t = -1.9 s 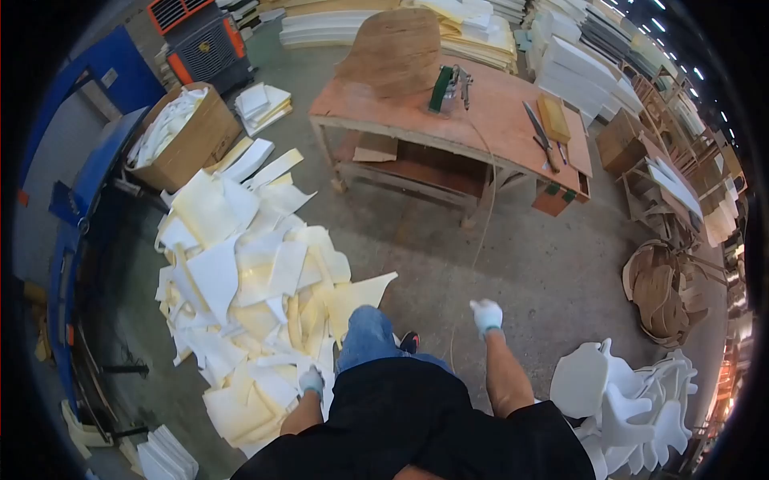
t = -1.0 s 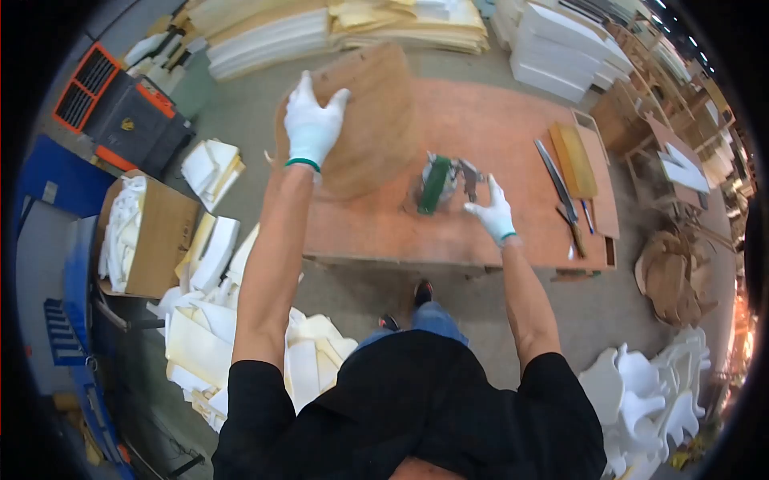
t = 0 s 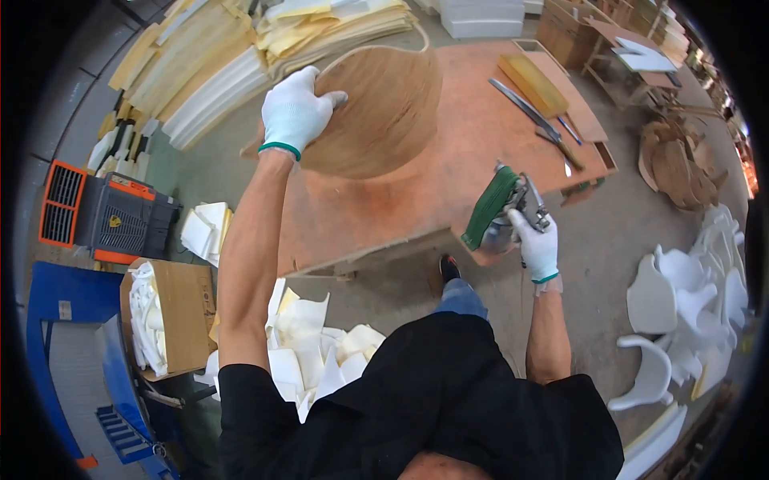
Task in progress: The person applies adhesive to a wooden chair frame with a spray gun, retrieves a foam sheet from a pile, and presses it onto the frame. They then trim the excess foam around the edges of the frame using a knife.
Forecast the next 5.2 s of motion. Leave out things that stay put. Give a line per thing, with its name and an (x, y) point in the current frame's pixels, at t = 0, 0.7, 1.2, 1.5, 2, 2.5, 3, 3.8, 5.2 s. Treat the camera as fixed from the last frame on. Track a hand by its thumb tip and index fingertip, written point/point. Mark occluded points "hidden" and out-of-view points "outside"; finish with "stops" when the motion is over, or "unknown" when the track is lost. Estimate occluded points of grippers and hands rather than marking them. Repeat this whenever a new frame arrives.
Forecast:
curved wooden chair frame: (367, 116) (362, 130) (358, 134) (359, 134) (361, 136) (361, 137) (358, 140) (353, 138) (354, 129)
metal spray gun with green wrap: (502, 212) (515, 220) (527, 204) (536, 205) (548, 192) (561, 161) (555, 166) (547, 207) (542, 229)
left hand: (344, 98)/(320, 91) (278, 165)/(263, 173) (287, 152)/(272, 161) (291, 149)/(277, 157) (293, 153)/(278, 160) (292, 162)/(278, 167) (285, 172)/(273, 178) (278, 167)/(269, 176) (291, 138)/(278, 150)
right hand: (510, 214)/(511, 201) (532, 231)/(538, 215) (549, 210)/(552, 197) (561, 213)/(561, 198) (572, 198)/(572, 185) (585, 159)/(581, 154) (578, 163)/(576, 158) (571, 208)/(572, 197) (567, 240)/(570, 228)

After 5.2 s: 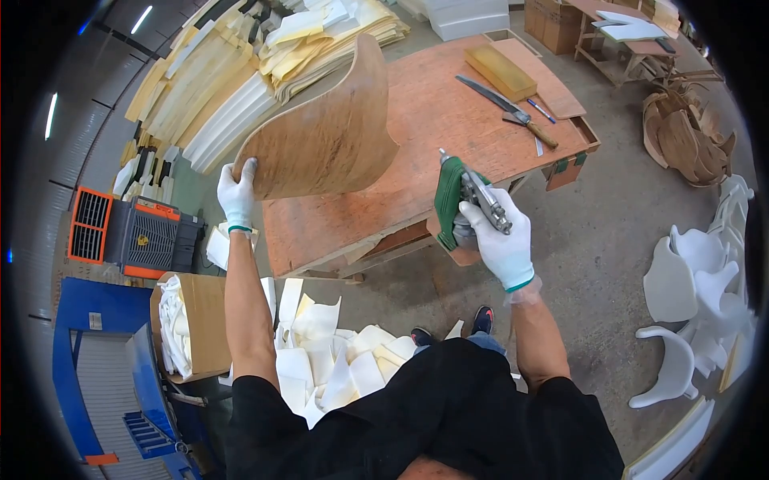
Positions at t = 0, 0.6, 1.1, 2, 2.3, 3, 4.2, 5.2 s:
curved wooden chair frame: (330, 142) (324, 139) (323, 134) (322, 132) (321, 131) (322, 131) (349, 151) (349, 151)
metal spray gun with green wrap: (463, 202) (471, 213) (443, 211) (440, 219) (450, 229) (441, 238) (436, 211) (385, 248)
left hand: (251, 160)/(246, 169) (249, 151)/(244, 160) (251, 142)/(243, 150) (261, 146)/(245, 143) (261, 142)/(245, 140) (263, 140)/(246, 135) (344, 298)/(333, 301) (376, 393)/(376, 396)
right hand: (467, 204)/(475, 193) (472, 216)/(481, 204) (445, 220)/(452, 207) (442, 220)/(450, 208) (452, 230)/(461, 218) (440, 243)/(447, 230) (443, 215)/(449, 200) (392, 255)/(399, 239)

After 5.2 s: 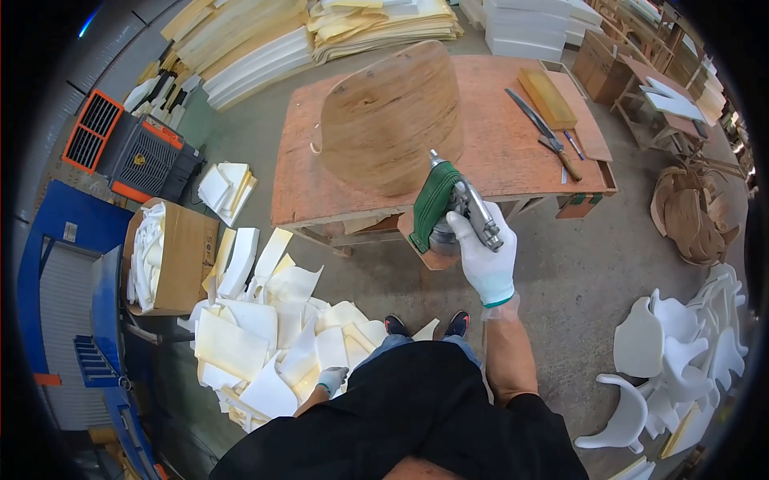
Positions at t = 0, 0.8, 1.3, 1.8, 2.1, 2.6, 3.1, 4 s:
curved wooden chair frame: (390, 120) (390, 120) (390, 120) (390, 120) (390, 120) (390, 120) (379, 133) (359, 151)
metal spray gun with green wrap: (446, 208) (447, 252) (481, 260) (494, 274) (485, 280) (461, 292) (390, 296) (353, 297)
left hand: (346, 369)/(345, 372) (327, 342)/(320, 330) (331, 368)/(329, 370) (335, 367)/(334, 368) (336, 341)/(334, 340) (327, 146)/(310, 108) (310, 154)/(322, 140) (287, 175)/(265, 142)
right hand: (453, 216)/(460, 204) (451, 262)/(461, 252) (483, 265)/(492, 258) (495, 280)/(503, 269) (487, 284)/(494, 276) (469, 299)/(479, 289) (394, 305)/(412, 300) (354, 304)/(370, 293)

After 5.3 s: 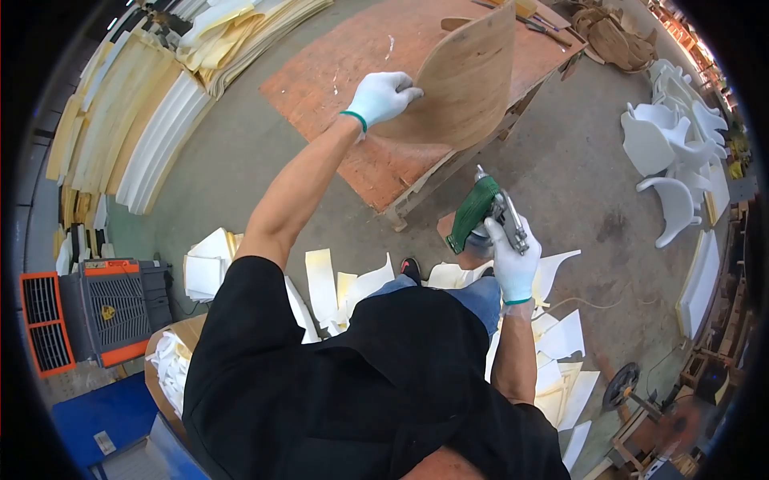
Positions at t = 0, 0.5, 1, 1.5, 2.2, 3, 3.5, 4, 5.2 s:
curved wooden chair frame: (459, 86) (472, 72) (474, 60) stops
metal spray gun with green wrap: (483, 216) (466, 193) (426, 171) (419, 155) (438, 170) (464, 175) (480, 178) (442, 160) (494, 202)
left hand: (419, 93)/(410, 91) (490, 24)/(473, 25) (495, 16)/(480, 9) (502, 16)/(484, 9) (507, 14)/(489, 9) unknown
right hand: (490, 222)/(499, 205) (462, 202)/(476, 196) (417, 183)/(433, 174) (406, 168)/(423, 159) (427, 182)/(441, 173) unknown

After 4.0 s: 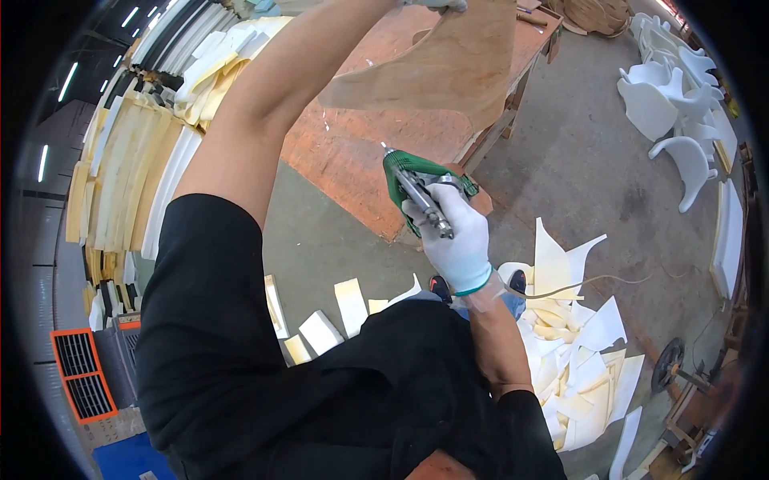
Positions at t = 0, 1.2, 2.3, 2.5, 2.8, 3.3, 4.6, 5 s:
curved wooden chair frame: (447, 67) (448, 66) (449, 74) (448, 85) (429, 87) stops
metal spray gun with green wrap: (421, 190) (485, 220) (509, 224) (524, 236) (572, 209) (602, 115) (564, 190) (573, 183)
left hand: (464, 10)/(443, 9) (462, 8)/(440, 5) (454, 18)/(439, 17) (431, 52)/(413, 54) (384, 100)/(379, 102) (433, 200)/(416, 208) (501, 367)/(496, 364) (494, 364)/(493, 364)
right hand: (416, 208)/(426, 194) (480, 234)/(497, 226) (508, 235)/(519, 227) (527, 242)/(538, 229) (578, 213)/(582, 197) (609, 119)/(604, 108) (569, 187)/(566, 171) (582, 183)/(579, 169)

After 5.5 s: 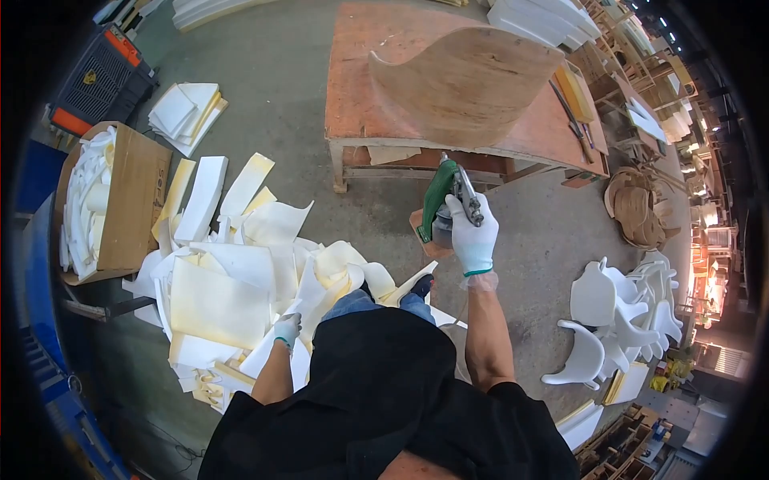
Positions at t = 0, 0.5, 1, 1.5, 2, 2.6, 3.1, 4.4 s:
metal spray gun with green wrap: (448, 198) (439, 200) (461, 225) (468, 239) (476, 258) (485, 261) (496, 252) (582, 215)
left hand: (299, 313)/(299, 315) (299, 307)/(299, 307) (300, 310)/(299, 311) (307, 300)/(306, 301) (306, 304)/(305, 305) (314, 297)/(313, 299) (319, 298)/(317, 300) (335, 296)/(333, 297)
right hand: (452, 199)/(459, 192) (442, 201)/(449, 194) (466, 226)/(474, 220) (470, 245)/(476, 238) (477, 262)/(484, 258) (486, 268)/(494, 262) (496, 261)/(503, 253) (585, 222)/(586, 218)

